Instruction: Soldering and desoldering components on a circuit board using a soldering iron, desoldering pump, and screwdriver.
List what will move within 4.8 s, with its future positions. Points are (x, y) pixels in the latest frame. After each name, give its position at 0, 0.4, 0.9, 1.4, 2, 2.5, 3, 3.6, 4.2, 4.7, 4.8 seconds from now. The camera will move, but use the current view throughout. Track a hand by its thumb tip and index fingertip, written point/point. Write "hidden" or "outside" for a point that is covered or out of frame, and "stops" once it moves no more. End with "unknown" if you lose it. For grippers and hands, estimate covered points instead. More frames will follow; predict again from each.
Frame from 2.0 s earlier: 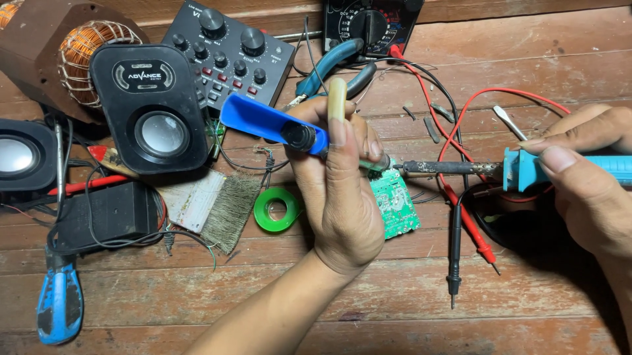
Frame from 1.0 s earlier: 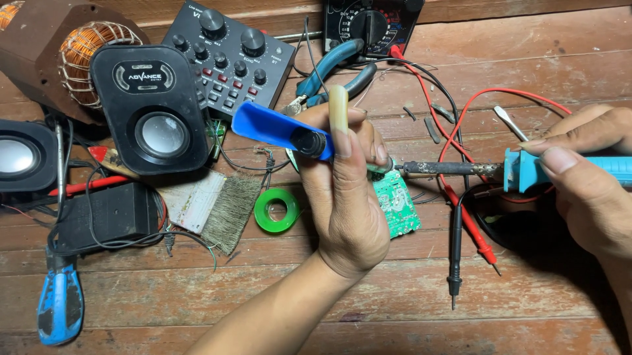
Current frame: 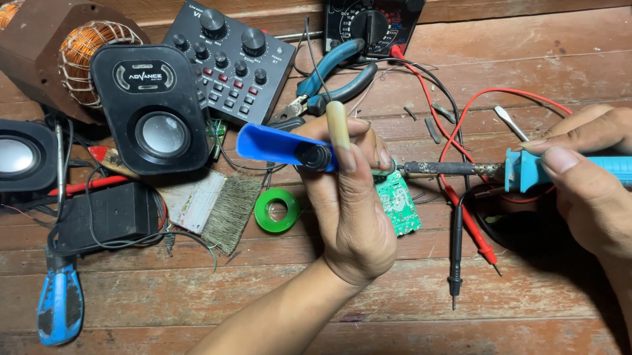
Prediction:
blue soldering iron: (525, 171) (523, 171) (523, 171) (532, 169) (545, 161) (546, 165) (556, 160) (615, 115) (614, 116) (610, 128) (609, 129)
blue and silver desoldering pump: (322, 159) (321, 160) (328, 163) (361, 166) (305, 144) (297, 156) (311, 141) (365, 108) (379, 133) (339, 129) (339, 129)
green circuit board: (398, 202) (398, 202) (398, 202) (398, 202) (398, 202) (398, 202) (398, 202) (398, 202) (398, 202) (414, 220) (418, 210)
left hand: (347, 152)/(357, 132) (345, 155)/(353, 131) (349, 158)/(365, 133) (403, 176)/(402, 144) (357, 165)/(359, 123) (256, 226)/(339, 161) (371, 137)/(358, 72) (388, 114)/(366, 76) (431, 138)/(413, 93) (427, 259)/(403, 189) (431, 250)/(406, 169)
right hand: (555, 153)/(539, 145) (552, 155)/(538, 146) (553, 155)/(541, 146) (561, 149)/(546, 146) (583, 138)/(562, 141) (581, 146)/(562, 143) (595, 145)/(567, 140) outside outside outside outside

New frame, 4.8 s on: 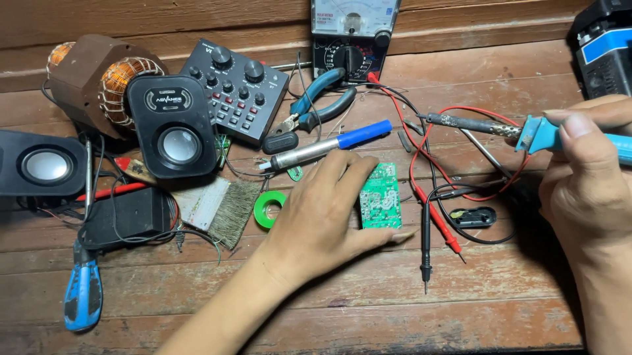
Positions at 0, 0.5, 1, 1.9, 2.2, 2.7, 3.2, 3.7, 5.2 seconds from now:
blue soldering iron: (534, 135) (543, 93) (454, 112) (444, 113) (448, 114) (448, 115) (443, 116) (440, 116) (583, 83)
green circuit board: (379, 196) (383, 148) (379, 170) (393, 175) (396, 175) (398, 177) (399, 177) (400, 176) (377, 176)
left hand: (397, 234)/(374, 168) (420, 177)/(357, 111) (409, 187)/(345, 146) (394, 189)/(352, 157) (396, 190)/(352, 159) (342, 161)/(345, 147) (343, 156)/(349, 146) (348, 160)/(347, 150) (408, 191)/(358, 144)
right hand: (575, 120)/(555, 121) (576, 166)/(580, 93) (429, 218)/(452, 150) (411, 185)/(424, 144) (416, 184)/(427, 148) (414, 193)/(432, 145) (413, 199)/(432, 145) (411, 198)/(428, 144) (631, 91)/(629, 77)

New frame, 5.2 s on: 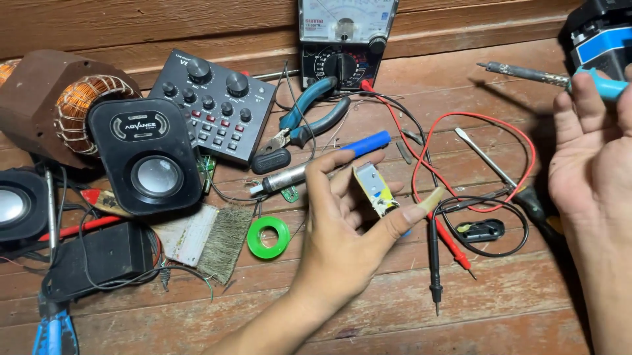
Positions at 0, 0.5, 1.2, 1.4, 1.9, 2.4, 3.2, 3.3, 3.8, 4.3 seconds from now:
blue soldering iron: (585, 84) (575, 82) (562, 81) (557, 85) stops
green circuit board: (377, 191) (376, 195) (377, 196) (381, 195) (397, 207) (397, 206) (391, 189) (388, 185) (335, 158) (372, 187)
left hand: (418, 215)/(357, 162) (423, 222)/(351, 158) (424, 225)/(353, 159) (428, 231)/(361, 161) (431, 246)/(379, 153) (403, 232)/(403, 167) (402, 214)/(387, 163) (414, 216)/(383, 154) (361, 167)/(344, 134) (402, 199)/(375, 152)
right hand: (629, 90)/(625, 75) (631, 83)/(626, 77) (606, 103)/(590, 105) (564, 113)/(559, 99) (426, 229)/(409, 164) (400, 238)/(407, 179) (409, 270)/(439, 163) (430, 243)/(445, 175) (502, 148)/(508, 143) (514, 155)/(534, 158)

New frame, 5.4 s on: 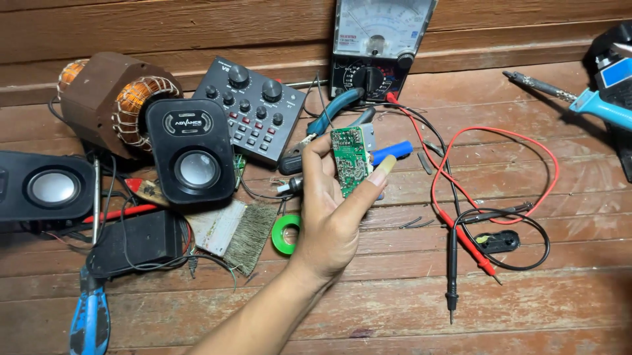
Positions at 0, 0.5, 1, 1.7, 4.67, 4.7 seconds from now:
green circuit board: (353, 161) (348, 168) (353, 181) (361, 200) (371, 196) (371, 196)
black and yellow flathead screwdriver: hidden (512, 172) (504, 197) (510, 215) (518, 214) (518, 214)
left hand: (383, 170)/(353, 141) (385, 168)/(361, 151) (389, 188)/(371, 169) (380, 202)/(380, 176) (365, 201)/(391, 156) (364, 200)/(391, 154)
right hand: (572, 202)/(577, 177) (516, 193)/(528, 175) (512, 220)/(506, 174) (524, 237)/(507, 190) (531, 232)/(516, 187) (531, 232)/(516, 187)

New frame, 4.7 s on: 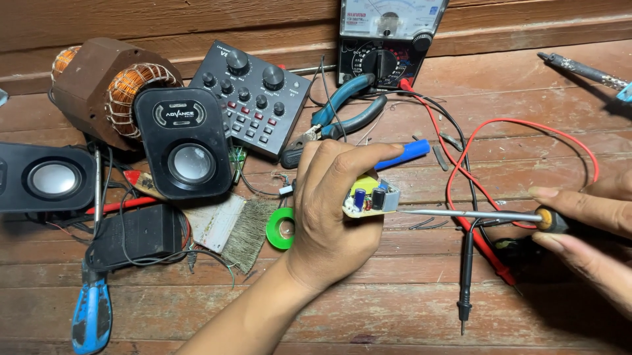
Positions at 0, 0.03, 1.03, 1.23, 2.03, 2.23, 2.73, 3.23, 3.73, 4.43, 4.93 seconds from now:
green circuit board: (370, 197) (370, 197) (369, 184) (367, 182) (364, 179) (368, 179) (364, 175) (368, 175) (382, 175) (390, 178) (387, 178)
black and yellow flathead screwdriver: (542, 218) (541, 218) (532, 214) (529, 209) (522, 208) (523, 209) (521, 205) (521, 206) (536, 184) (539, 186) (536, 189)
left hand: (365, 201)/(394, 153) (364, 201)/(394, 151) (361, 175)/(385, 127) (359, 182)/(382, 125) (355, 181)/(377, 116) (359, 185)/(380, 119) (359, 172)/(374, 117) (358, 181)/(375, 117) (405, 185)/(361, 124) (409, 190)/(391, 122) (399, 189)/(389, 125)
right hand: (556, 239)/(541, 188) (556, 239)/(541, 188) (542, 242)/(527, 191) (534, 235)/(525, 181) (524, 235)/(518, 181) (526, 234)/(517, 181) (519, 232)/(520, 181) (522, 231)/(518, 181) (554, 199)/(528, 168) (532, 202)/(524, 181) (539, 199)/(516, 182)

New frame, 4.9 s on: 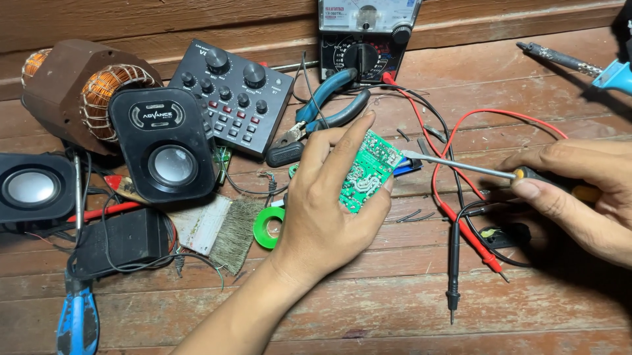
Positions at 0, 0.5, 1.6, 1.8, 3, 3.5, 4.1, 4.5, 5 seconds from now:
green circuit board: (369, 171) (371, 171) (359, 164) (357, 165) (371, 173) (377, 181) (373, 174) (409, 206) (420, 208)
black and yellow flathead screwdriver: (517, 176) (517, 175) (516, 155) (523, 151) (536, 141) (510, 152) (498, 155) (480, 171) (489, 168)
left hand: (383, 181)/(369, 116) (385, 179)/(369, 115) (384, 169)/(354, 126) (386, 170)/(355, 125) (358, 156)/(384, 152) (357, 153)/(389, 163) (332, 144)/(386, 151) (382, 171)/(410, 174) (394, 180)/(416, 181)
right hand: (520, 185)/(498, 169) (518, 184)/(490, 169) (520, 180)/(524, 134) (534, 171)/(549, 127) (546, 163)/(542, 137) (510, 170)/(508, 152) (498, 173)/(502, 163) (431, 228)/(448, 190) (436, 218)/(465, 201)

